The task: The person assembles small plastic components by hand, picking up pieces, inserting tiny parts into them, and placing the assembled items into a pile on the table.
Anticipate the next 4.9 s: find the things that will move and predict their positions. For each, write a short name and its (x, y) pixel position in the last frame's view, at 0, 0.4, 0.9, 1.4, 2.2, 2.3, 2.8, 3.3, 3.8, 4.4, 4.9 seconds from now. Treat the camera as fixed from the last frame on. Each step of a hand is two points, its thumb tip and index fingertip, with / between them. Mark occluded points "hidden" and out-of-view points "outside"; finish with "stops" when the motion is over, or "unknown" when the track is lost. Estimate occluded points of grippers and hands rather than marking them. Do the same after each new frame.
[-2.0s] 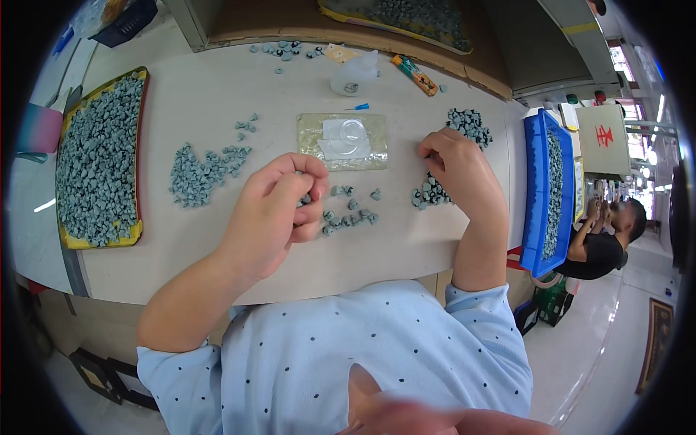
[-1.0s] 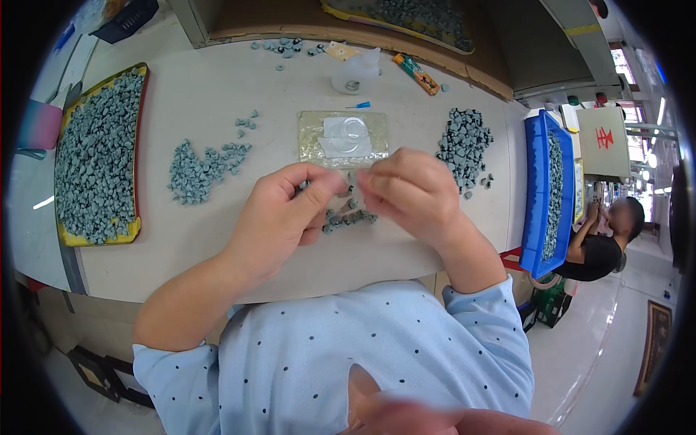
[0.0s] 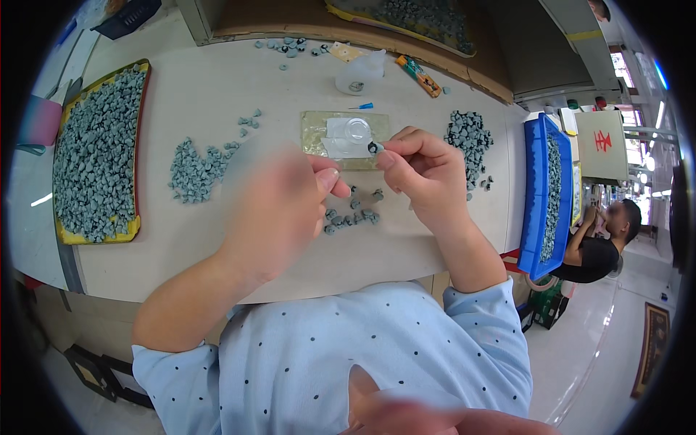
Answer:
handful of small grey-blue plastic parts: (302, 185) (297, 184) (312, 214) (302, 212) (286, 209) (286, 207) (306, 199) (290, 186) (309, 199) (306, 206) (311, 209)
small grey-blue and black plastic piece: (374, 148) (366, 158) (360, 178) (342, 192) (330, 197) hidden hidden hidden hidden hidden hidden
small grey-blue and black plastic piece: hidden hidden hidden hidden hidden hidden (428, 189) (394, 181) (353, 189) (348, 186) (376, 137)
left hand: (326, 173)/(333, 168) (332, 173)/(337, 168) (325, 165)/(329, 188) (331, 172)/(332, 195) (315, 181)/(309, 208) (319, 183)/(308, 206) (337, 192)/(321, 211) (319, 164)/(327, 168) (341, 186)/(352, 191) (337, 192)/(351, 199) (337, 203)/(350, 194)
right hand: (382, 158)/(383, 152) (372, 171)/(374, 161) (366, 185)/(372, 177) (359, 200)/(359, 192) (342, 214)/(339, 196) (350, 206)/(348, 183) (431, 196)/(425, 185) (399, 190)/(397, 173) (367, 199)/(366, 189) (362, 197)/(360, 185) (388, 147)/(392, 146)

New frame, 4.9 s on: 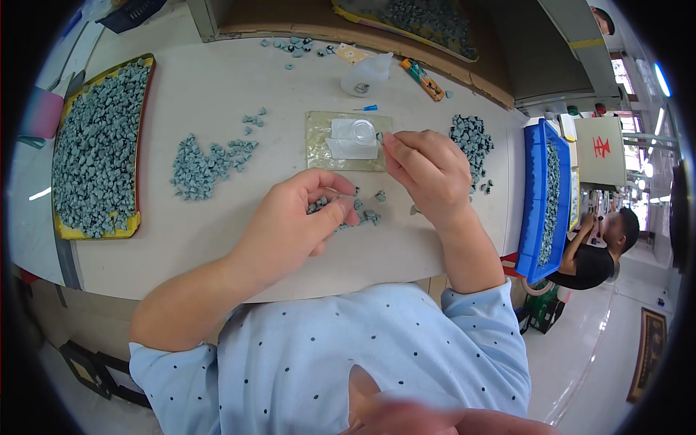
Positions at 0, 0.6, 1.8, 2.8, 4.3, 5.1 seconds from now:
handful of small grey-blue plastic parts: (315, 206) hidden (340, 188) hidden (315, 200) (310, 175)
small grey-blue and black plastic piece: (380, 137) (376, 139) (405, 157) (378, 188) hidden hidden
left hand: (342, 200)/(354, 192) (333, 189)/(339, 185) (370, 182)/(370, 185) (366, 168)/(370, 189) (348, 187)/(339, 197) (338, 164)/(347, 163)
right hand: (391, 147)/(396, 146) (384, 150)/(388, 144) (417, 165)/(413, 161) (394, 203)/(400, 193) (417, 150)/(415, 133) (450, 160)/(445, 149)

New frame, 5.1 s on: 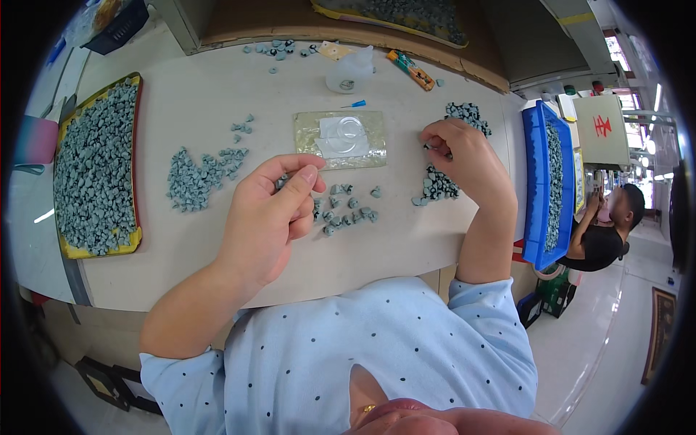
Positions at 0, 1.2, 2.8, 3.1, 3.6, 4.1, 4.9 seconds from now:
handful of small grey-blue plastic parts: (283, 183) (310, 205) (275, 186) (274, 188) (271, 193) (268, 198) (277, 185)
small grey-blue and black plastic piece: (427, 146) (357, 188) (350, 154) (333, 172) (321, 182) (310, 180) hidden
left hand: (308, 169)/(321, 166) (344, 194)/(347, 199) (302, 170)/(310, 171) (302, 170)/(312, 189) (305, 176)/(314, 195) (296, 176)/(303, 194) (290, 184)/(310, 183)
right hand: (437, 151)/(431, 140) (366, 192)/(366, 174) (359, 163)/(355, 157) (344, 182)/(343, 170) (338, 189)/(333, 181) (330, 189)/(328, 183) (433, 140)/(430, 126)

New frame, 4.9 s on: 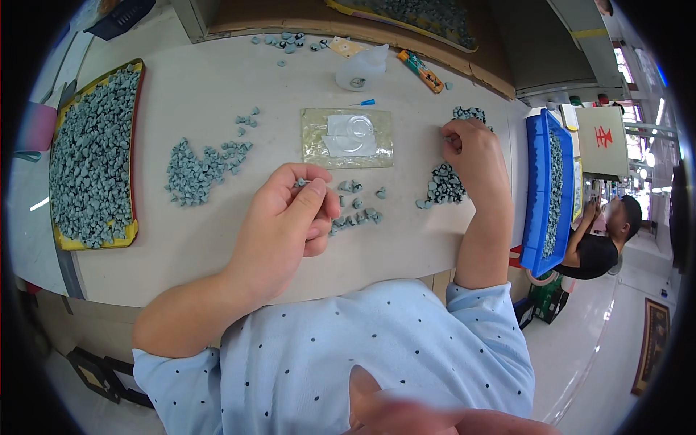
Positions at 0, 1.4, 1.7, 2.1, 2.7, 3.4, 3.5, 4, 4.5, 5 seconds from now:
handful of small grey-blue plastic parts: (301, 185) (306, 196) (297, 193) hidden hidden (303, 197) (304, 197) (307, 197) (310, 198) hidden
small grey-blue and black plastic piece: (450, 138) (368, 131) (367, 134) (349, 180) (337, 189) hidden hidden hidden hidden hidden
small grey-blue and black plastic piece: hidden hidden hidden hidden hidden hidden hidden (412, 147) (350, 183) (371, 132)
left hand: (316, 184)/(336, 184) (327, 188)/(333, 178) (320, 183)/(327, 187) (320, 176)/(323, 209) (321, 183)/(329, 213) (333, 186)/(335, 204) (325, 182)/(337, 193) (316, 169)/(331, 161) (341, 183)/(346, 185) (323, 172)/(322, 205)
right hand: (451, 146)/(449, 132) (386, 148)/(382, 137) (384, 147)/(382, 137) (360, 188)/(360, 178) (348, 194)/(351, 194) (452, 143)/(444, 133) (455, 148)/(448, 137) (419, 153)/(415, 139) (367, 201)/(363, 183) (390, 148)/(387, 135)

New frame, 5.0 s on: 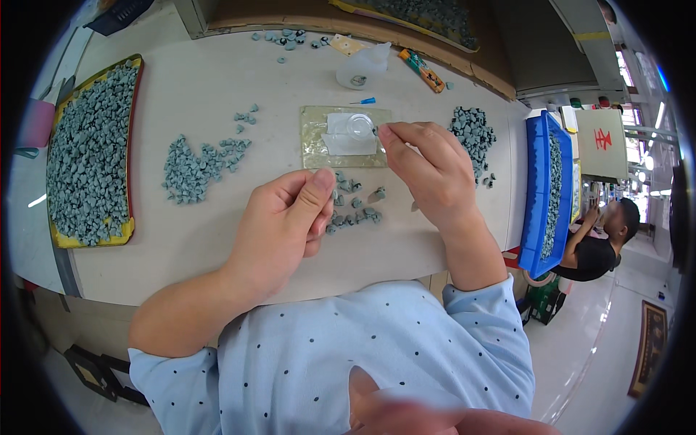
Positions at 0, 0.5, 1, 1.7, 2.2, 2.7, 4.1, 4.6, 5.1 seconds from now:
small grey-blue and black plastic piece: (376, 130) (371, 137) (348, 190) (334, 187) hidden hidden hidden hidden hidden
small grey-blue and black plastic piece: hidden hidden hidden hidden (453, 133) (395, 153) (375, 131) (362, 172) (354, 188)
left hand: (326, 171)/(325, 205) (310, 167)/(316, 205) (325, 181)/(328, 216) (323, 173)/(322, 204) (328, 195)/(344, 196) (337, 181)/(351, 192) (346, 193)/(353, 188) (335, 182)/(341, 176) (336, 179)/(341, 199)
right hand: (394, 147)/(393, 134) (385, 149)/(387, 139) (360, 200)/(361, 189) (351, 199)/(349, 186) (461, 138)/(453, 124) (403, 157)/(403, 143) (389, 149)/(388, 140) (373, 179)/(377, 172) (367, 197)/(371, 186)

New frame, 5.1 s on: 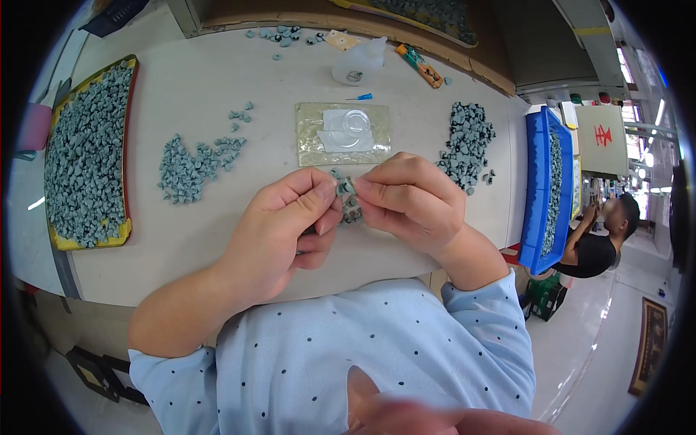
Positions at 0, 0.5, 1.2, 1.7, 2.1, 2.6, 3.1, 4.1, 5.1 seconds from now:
handful of small grey-blue plastic parts: hidden hidden (317, 199) hidden hidden hidden (295, 196) hidden hidden
small grey-blue and black plastic piece: hidden hidden hidden (409, 153) (343, 186) (369, 130) (362, 126) (474, 183) (430, 206)
left hand: (327, 177)/(333, 199) (326, 184)/(324, 209) (328, 193)/(336, 200) (331, 181)/(345, 202) (340, 192)/(347, 204) (316, 180)/(340, 182) (322, 186)/(330, 180) (458, 178)/(439, 219) (420, 160)/(401, 234)
right hand: (360, 196)/(364, 185) (346, 200)/(357, 204) (462, 144)/(457, 128) (415, 160)/(410, 144) (362, 204)/(359, 188) (383, 142)/(387, 139) (379, 137)/(379, 134) (477, 192)/(497, 183) (446, 217)/(458, 213)

